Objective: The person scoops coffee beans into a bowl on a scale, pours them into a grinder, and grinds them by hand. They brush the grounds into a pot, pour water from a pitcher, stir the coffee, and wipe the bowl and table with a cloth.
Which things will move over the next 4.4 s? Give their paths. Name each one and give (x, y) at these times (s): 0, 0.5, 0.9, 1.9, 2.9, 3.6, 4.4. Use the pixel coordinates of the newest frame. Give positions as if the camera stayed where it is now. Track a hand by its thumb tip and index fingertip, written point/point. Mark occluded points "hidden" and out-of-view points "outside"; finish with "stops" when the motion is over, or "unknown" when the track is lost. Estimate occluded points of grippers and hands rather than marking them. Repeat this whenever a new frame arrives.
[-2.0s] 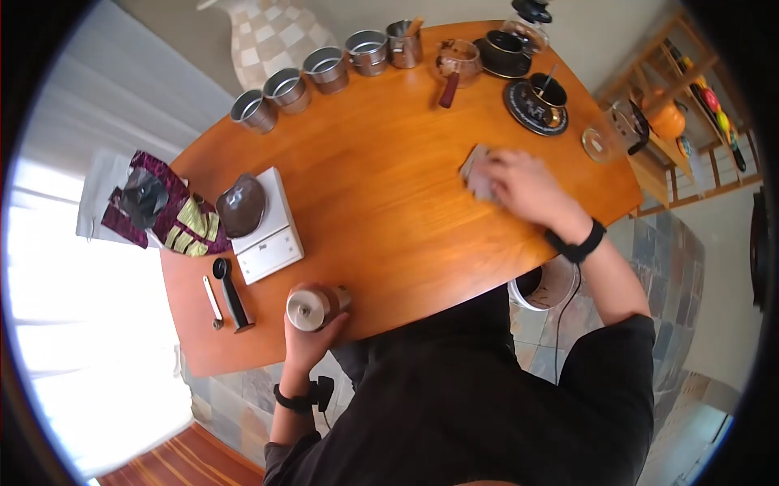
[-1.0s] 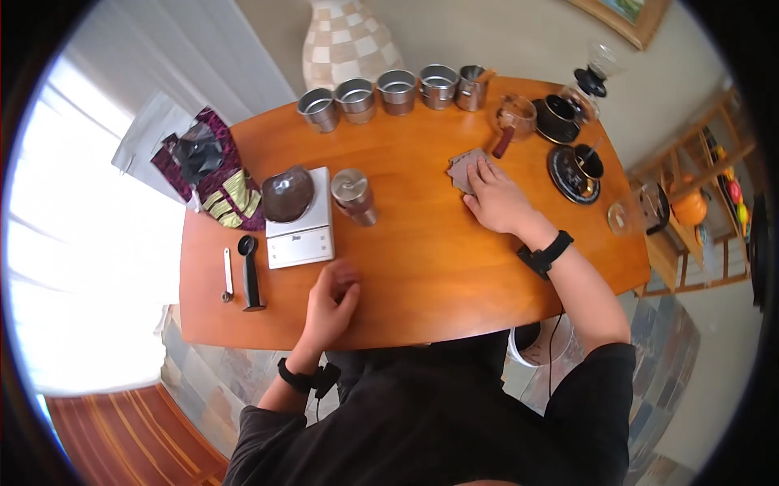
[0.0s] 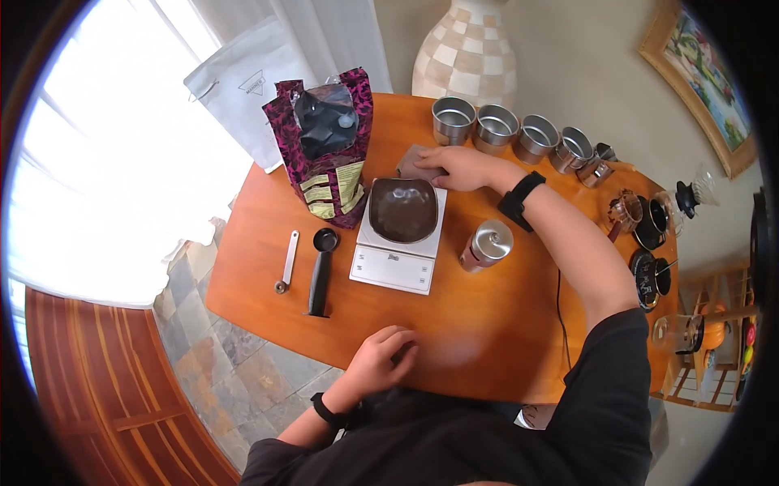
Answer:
gray-brown cloth: (417, 164) (445, 174) (510, 233) (579, 258) (578, 269) (580, 281) (547, 333)
steel cup with brown sleeve: (453, 122) (453, 122) (453, 122) (455, 121) (575, 291) (556, 308) (572, 308)
left hand: (415, 349)/(418, 339) (415, 351)/(417, 342) (432, 348)/(437, 338) (470, 130)/(440, 89) (572, 321)/(584, 257) (547, 334)/(567, 274) (546, 334)/(584, 294)
right hand: (440, 184)/(418, 165) (460, 195)/(445, 176) (521, 248)/(517, 224) (599, 269)/(585, 242) (576, 279)/(581, 247) (585, 288)/(577, 268) (562, 294)/(549, 292)

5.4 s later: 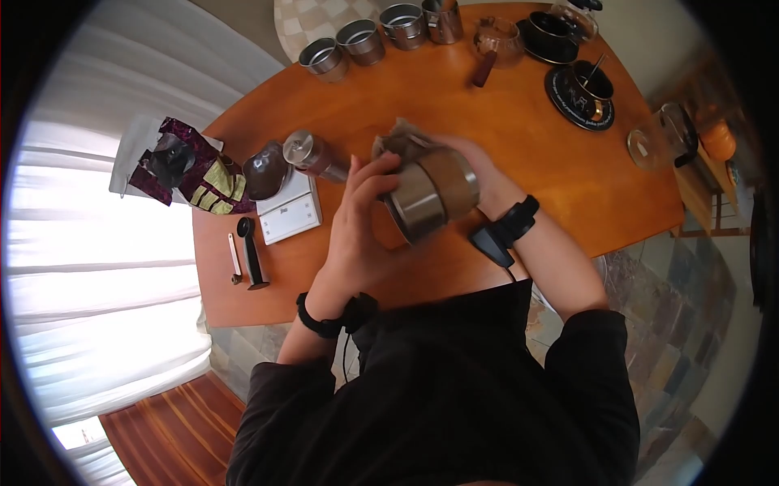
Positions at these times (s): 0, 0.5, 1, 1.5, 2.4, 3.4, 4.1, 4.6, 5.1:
gray-brown cloth: (405, 141) (408, 135) (409, 131) (420, 141) (414, 159) (433, 129) (416, 133) (402, 143) (401, 142)
steel cup with brown sleeve: (430, 192) (420, 186) (411, 175) (395, 163) (370, 162) (268, 80) (291, 76) (296, 72) (296, 72)
left hand: (426, 230)/(395, 175) (422, 221)/(397, 165) (405, 220)/(386, 153) (398, 201)/(362, 141) (356, 197)/(360, 138) (271, 89)/(251, 63) (297, 87)/(285, 56) (332, 66)/(319, 29) (323, 54)/(314, 22)
right hand: (426, 130)/(394, 140) (425, 122)/(389, 131) (429, 117)/(395, 123) (427, 118)/(382, 123) (421, 120)/(383, 126) (448, 114)/(416, 107) (435, 128)/(407, 99) (421, 122)/(401, 111) (420, 119)/(406, 114)

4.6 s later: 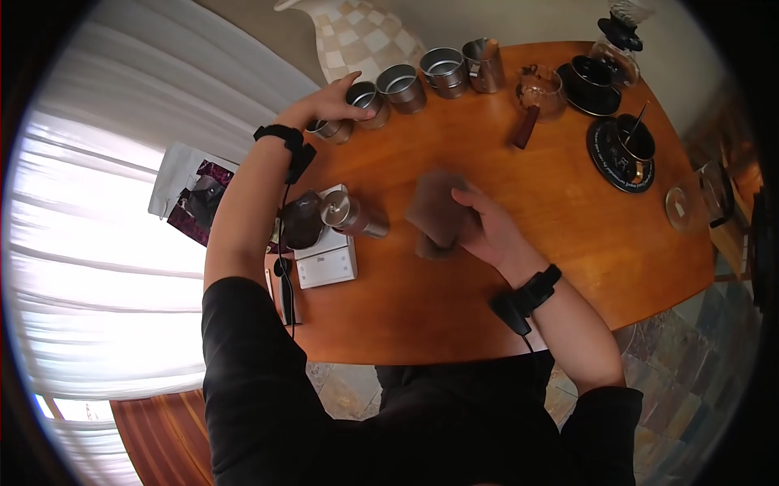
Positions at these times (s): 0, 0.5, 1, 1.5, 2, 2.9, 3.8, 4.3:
gray-brown cloth: (437, 213) (436, 209) (459, 179) (456, 196) (479, 208) (481, 182) (483, 183) (488, 181)
steel cup with brown sleeve: (368, 104) (358, 97) (368, 153) (413, 205) (438, 222) (457, 223) stops
left hand: (372, 116)/(358, 72) (362, 104)/(353, 66) (361, 165)/(347, 102) (429, 214)/(390, 157) (432, 208)/(404, 160) (467, 214)/(422, 160) (418, 197)/(424, 171) (433, 198)/(431, 167)
right hand: (457, 194)/(438, 176) (456, 187)/(444, 178) (487, 166)/(479, 158) (477, 175)/(453, 159) (478, 178)/(443, 175) (488, 170)/(455, 166) (489, 170)/(460, 168) (497, 164)/(465, 167)

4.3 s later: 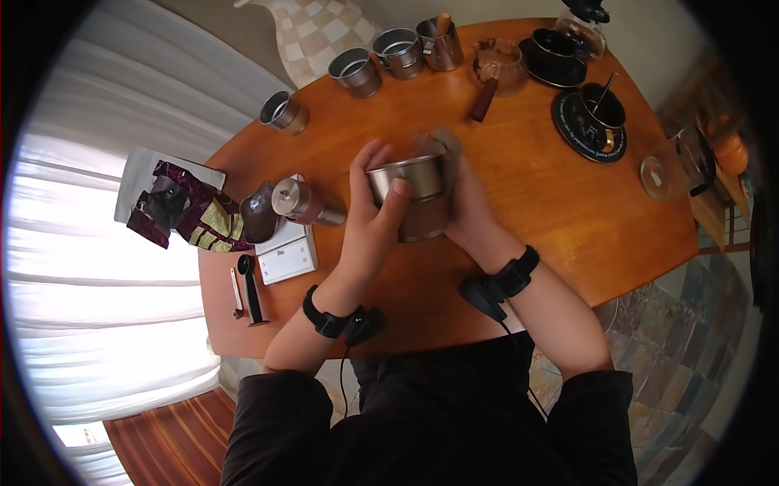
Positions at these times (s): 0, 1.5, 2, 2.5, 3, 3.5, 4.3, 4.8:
gray-brown cloth: (444, 156) (446, 145) (434, 167) (426, 157) (417, 163) (412, 164) (404, 167) (415, 153)
steel cup with brown sleeve: (411, 197) (426, 194) (403, 212) (397, 229) (401, 243) (354, 305) (301, 94) (309, 91)
left hand: (381, 174)/(381, 144) (420, 241)/(385, 162) (413, 222)/(385, 178) (401, 216)/(383, 172) (410, 255)/(391, 185) (384, 304)/(401, 223) (314, 110)/(303, 76) (320, 106)/(313, 74)
right hand: (453, 137)/(420, 144) (452, 138)/(416, 136) (434, 137)/(402, 138) (434, 143)/(400, 144) (421, 152)/(387, 167) (394, 181)/(381, 194) (416, 170)/(401, 160) (438, 150)/(418, 142)

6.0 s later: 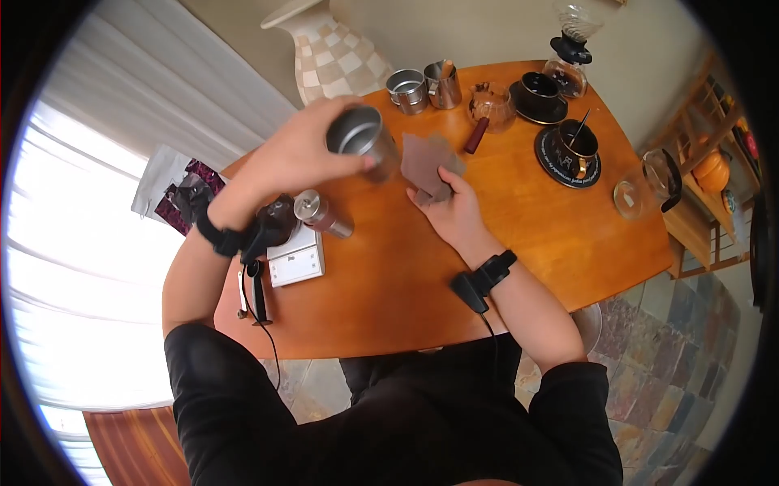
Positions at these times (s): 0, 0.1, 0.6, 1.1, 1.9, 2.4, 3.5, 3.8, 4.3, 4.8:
gray-brown cloth: (430, 164) (428, 166) (411, 186) (401, 203) (420, 239) (404, 209) (393, 192) (421, 249) (423, 217) (417, 212)
steel cup with brown sleeve: (363, 143) (374, 176) (391, 214) (387, 231) (381, 214) (361, 215) (394, 234) (390, 228) (371, 168) (369, 107)
left hand: (364, 159)/(356, 98) (378, 199)/(366, 127) (396, 214)/(365, 162) (383, 229)/(350, 182) (373, 253)/(355, 199) (357, 250)/(356, 213) (388, 275)/(364, 212) (373, 265)/(365, 216) (340, 199)/(386, 153) (361, 116)/(364, 76)
right hand: (441, 170)/(428, 160) (437, 172)/(423, 160) (431, 179)/(395, 168) (418, 189)/(386, 191) (421, 197)/(389, 202) (397, 229)/(380, 216) (419, 194)/(392, 197) (424, 199)/(399, 209) (430, 192)/(404, 208) (427, 188)/(405, 201)

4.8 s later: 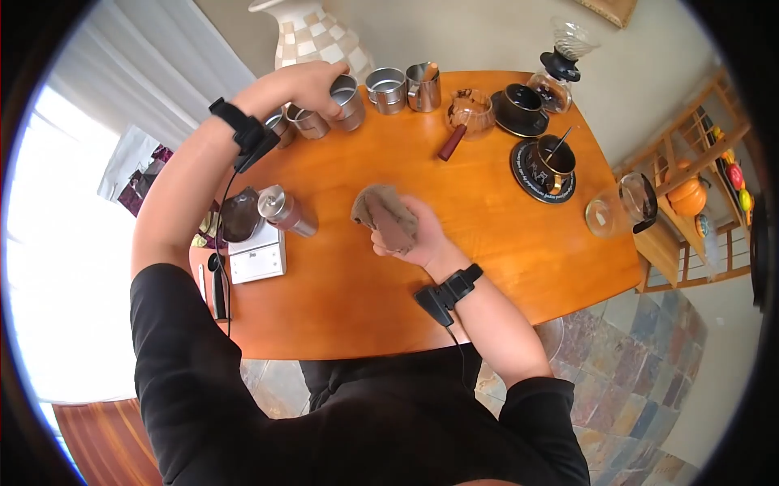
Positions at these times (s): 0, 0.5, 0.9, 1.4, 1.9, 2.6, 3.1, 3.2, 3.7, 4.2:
gray-brown cloth: (385, 217) (383, 216) (379, 218) (381, 211) (390, 200) (418, 173) (395, 179) (389, 180) (403, 198) (384, 218)
steel cup with wire handle: (387, 91) (387, 91) (387, 91) (389, 92) (387, 66) (384, 147) (387, 188) (386, 196) (413, 244) (390, 187)
left hand: (336, 113)/(345, 71) (348, 111)/(352, 82) (346, 112)/(351, 83) (395, 99)/(406, 63) (381, 76)/(396, 41) (380, 153)/(395, 94) (382, 190)/(394, 125) (381, 201)/(391, 138) (378, 264)/(420, 198) (346, 217)/(389, 176)
right hand: (397, 193)/(374, 205) (395, 190)/(371, 202) (393, 191)/(368, 200) (395, 188)/(372, 192) (406, 183)/(382, 181) (441, 173)/(418, 152) (399, 193)/(397, 152) (393, 195)/(389, 156) (400, 194)/(377, 196) (407, 187)/(369, 202)

